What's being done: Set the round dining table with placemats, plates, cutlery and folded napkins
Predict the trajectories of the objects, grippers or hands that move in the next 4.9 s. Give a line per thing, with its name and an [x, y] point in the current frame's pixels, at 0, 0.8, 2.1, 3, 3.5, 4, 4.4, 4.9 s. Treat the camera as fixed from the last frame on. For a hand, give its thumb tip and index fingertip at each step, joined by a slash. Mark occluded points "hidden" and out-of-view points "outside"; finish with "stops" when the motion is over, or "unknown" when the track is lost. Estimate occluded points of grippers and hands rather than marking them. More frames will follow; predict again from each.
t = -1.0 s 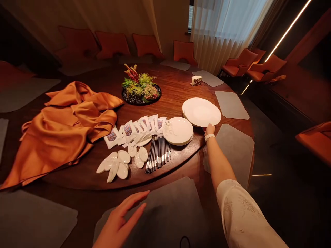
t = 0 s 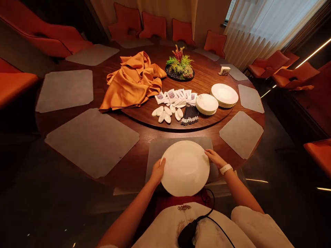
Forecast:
large white dinner plate: [185, 168] [182, 161] stops
small patterned white plate: [207, 102] [207, 102] [207, 101] [187, 154] [185, 156] [183, 157] [182, 161] [182, 161]
white oval chopstick rest: hidden hidden hidden hidden hidden hidden [169, 117] [178, 118]
left hand: [167, 157]/[169, 160] [166, 166]/[161, 172] [160, 156]/[159, 165] [156, 167]/[157, 168] [158, 177]/[159, 178] [170, 163]/[171, 164] [174, 122]/[174, 118] [175, 119]/[174, 118]
right hand: [203, 152]/[202, 152] [203, 163]/[203, 159] [208, 108]/[208, 112] [197, 158]/[200, 159] [192, 167]/[195, 169] [195, 158]/[199, 162] [199, 121]/[198, 119] [198, 122]/[198, 123]

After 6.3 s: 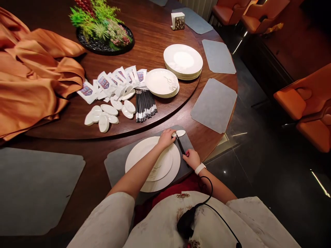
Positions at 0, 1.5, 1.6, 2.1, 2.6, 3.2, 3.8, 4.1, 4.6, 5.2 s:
wet wipe packet with purple print: hidden [100, 77] [97, 75] [76, 102] [120, 191] [125, 190] stops
left hand: [175, 137]/[176, 131] [124, 92]/[115, 81] [114, 90]/[105, 76] [65, 108]/[69, 109] [128, 202]/[132, 198] [129, 198]/[126, 189] [153, 177]/[151, 168] [152, 172]/[150, 164] [166, 124]/[162, 119] [168, 92]/[162, 95]
right hand: [184, 155]/[186, 156] [184, 145]/[188, 150] [179, 137]/[183, 142] [123, 101]/[122, 101] [112, 93]/[110, 92] unknown

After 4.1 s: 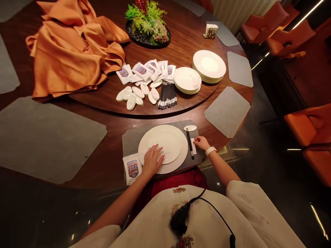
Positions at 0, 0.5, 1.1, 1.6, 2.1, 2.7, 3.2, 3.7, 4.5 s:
large white dinner plate: [209, 64] [209, 64] [213, 65] [237, 87] [236, 107] [231, 109] stops
small patterned white plate: [187, 79] [187, 79] [190, 79] [206, 101] [225, 113] [230, 108] stops
round wooden turntable: [145, 52] [145, 52] [145, 52] [145, 52] [145, 52] [145, 52] [145, 52] [156, 52] [160, 51]
left hand: [163, 155]/[162, 148] [184, 115]/[181, 111] [190, 89]/[185, 91] [204, 110]/[202, 111] [223, 121]/[221, 121] [227, 109]/[224, 110] [224, 111]/[223, 111] [205, 102]/[198, 98] [207, 91]/[204, 94]
right hand: [193, 142]/[194, 142] [212, 104]/[213, 107] [220, 78]/[221, 79] [248, 95]/[247, 93] [248, 111]/[246, 110] [242, 114]/[242, 113] [242, 115]/[242, 115] [244, 109]/[247, 112] [215, 90]/[212, 87]

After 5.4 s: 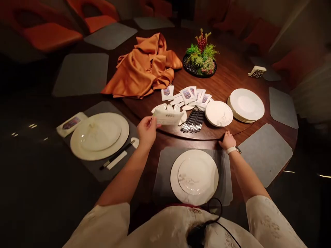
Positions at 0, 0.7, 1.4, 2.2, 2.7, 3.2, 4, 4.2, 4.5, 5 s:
wet wipe packet with purple print: [168, 118] [162, 188] [160, 194] stops
white oval chopstick rest: hidden [167, 121] [166, 121] [216, 151] [221, 162] stops
pair of black chopsticks: hidden hidden [207, 123] [228, 170] [230, 185] [224, 179] [219, 178] [220, 178] [221, 178] [223, 172]
left hand: [155, 119]/[158, 119] [159, 209]/[162, 207] [166, 127]/[165, 122] [219, 157]/[215, 151] [222, 159]/[228, 160] [220, 163]/[222, 158] [219, 164]/[221, 160] [220, 162]/[222, 157] [194, 116]/[194, 112] [180, 110]/[178, 109]
right hand: [219, 142]/[226, 132] [217, 136]/[221, 135] [205, 130]/[208, 129] [226, 186]/[227, 184] [229, 204]/[231, 204] [225, 198]/[225, 196] [221, 197]/[223, 193] [222, 197]/[222, 195] [226, 194]/[226, 195] [222, 179]/[221, 178]

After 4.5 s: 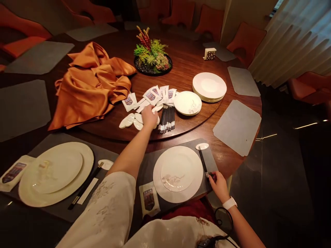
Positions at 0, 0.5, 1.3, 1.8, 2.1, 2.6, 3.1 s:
pair of black chopsticks: [203, 163] [199, 156] [203, 164] stops
slim white toothpick packet: [143, 106] [139, 106] [209, 165] stops
left hand: [156, 114]/[156, 110] [139, 112]/[138, 112] [165, 141]/[165, 137] [158, 149]/[158, 147] [150, 146]/[148, 141] [138, 143]/[132, 135] [144, 146]/[136, 135]
right hand: [209, 175]/[210, 176] [198, 163]/[198, 163] [211, 165]/[210, 167] [209, 153]/[209, 150] [207, 148]/[207, 146] [203, 150]/[203, 146] [199, 152]/[199, 151]

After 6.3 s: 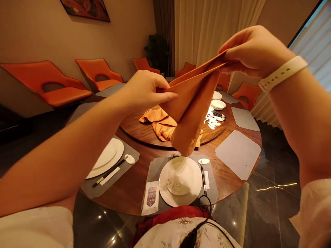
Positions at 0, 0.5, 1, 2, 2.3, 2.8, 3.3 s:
orange cloth napkin: [192, 103] [181, 124] [161, 55] [170, 119] stops
left hand: [174, 92]/[165, 93] [154, 86]/[151, 84] unknown
right hand: [223, 57]/[218, 55] [209, 77]/[211, 75] [191, 36]/[193, 45] [182, 134]/[182, 126] [183, 133]/[182, 134] [183, 129]/[185, 128] [182, 127]/[185, 126]

